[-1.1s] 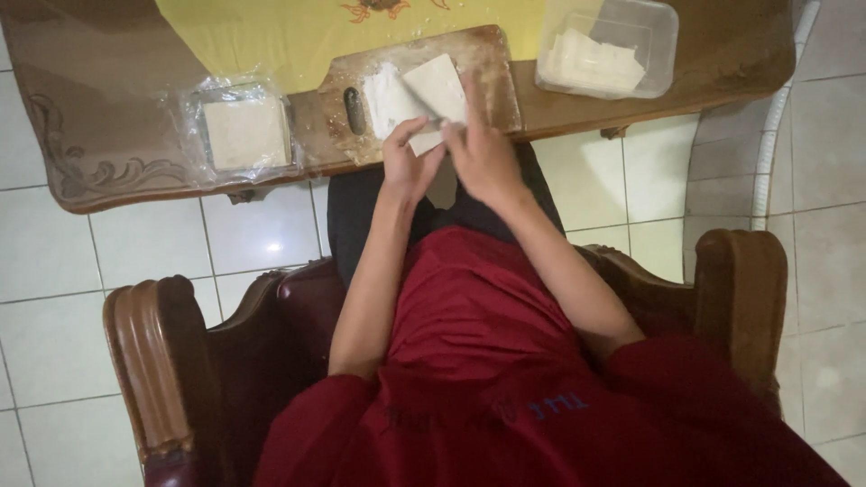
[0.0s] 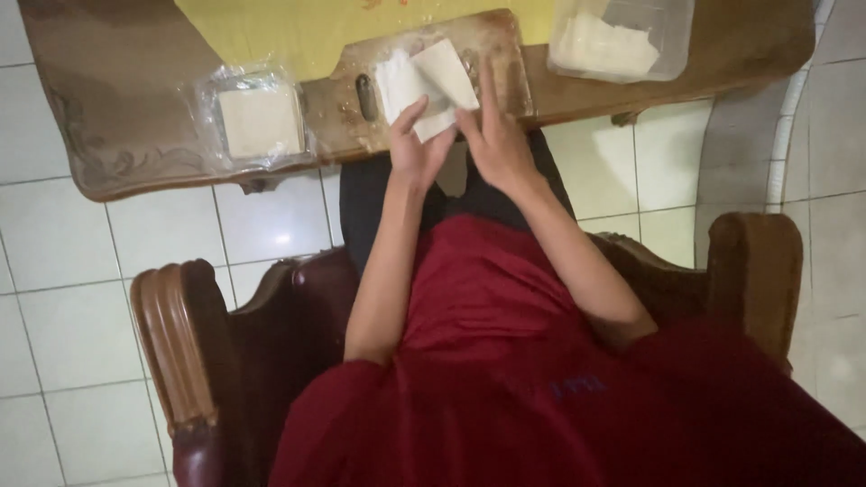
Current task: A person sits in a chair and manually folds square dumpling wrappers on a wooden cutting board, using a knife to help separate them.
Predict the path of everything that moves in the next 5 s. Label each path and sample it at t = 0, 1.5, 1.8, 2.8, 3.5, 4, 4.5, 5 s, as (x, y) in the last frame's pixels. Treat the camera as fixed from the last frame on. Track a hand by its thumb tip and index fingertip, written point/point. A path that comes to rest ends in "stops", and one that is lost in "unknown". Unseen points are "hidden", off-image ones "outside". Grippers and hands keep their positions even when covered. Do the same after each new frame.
black-handled knife: (453, 110) (450, 91) (456, 84) (467, 81) (438, 112) (451, 92) (439, 108) (449, 111)
left hand: (429, 98)/(440, 73) (429, 102)/(449, 92) (429, 104)/(449, 90) (430, 105)/(430, 59) (419, 103)/(404, 47) (410, 104)/(403, 58) (420, 110)/(420, 80) (420, 100)/(411, 57)
right hand: (458, 107)/(483, 55) (456, 97)/(490, 46) (459, 87)/(499, 37) (474, 86)/(507, 38) (445, 119)/(460, 65) (456, 102)/(488, 49) (447, 104)/(476, 50) (449, 110)/(475, 51)

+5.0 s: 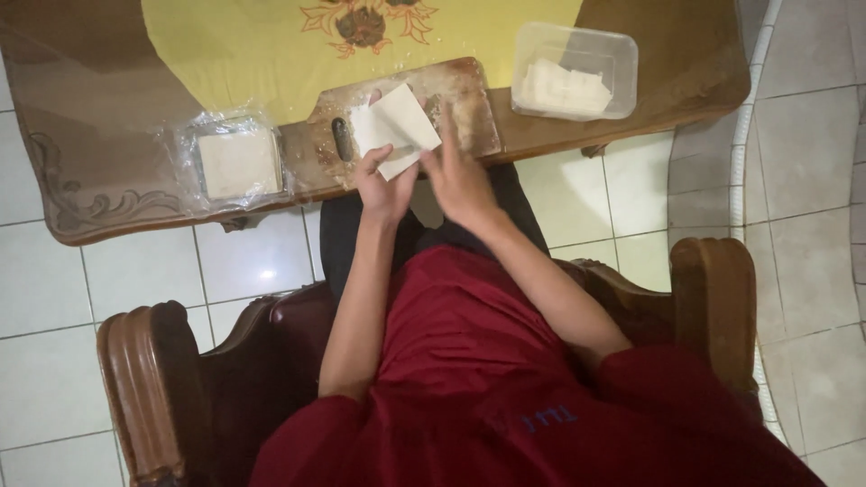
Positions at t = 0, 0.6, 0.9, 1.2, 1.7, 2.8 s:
black-handled knife: (418, 149) (430, 142) (430, 132) (431, 133) (418, 147) (443, 131)
left hand: (392, 139)/(384, 100) (394, 147)/(395, 116) (393, 146)/(392, 115) (394, 145)/(391, 104) (396, 143)/(380, 90) (352, 126)/(381, 90)
right hand: (418, 149)/(441, 95) (434, 145)/(456, 98) (435, 137)/(465, 92) (436, 139)/(465, 93) (422, 147)/(446, 99) (419, 170)/(442, 109)

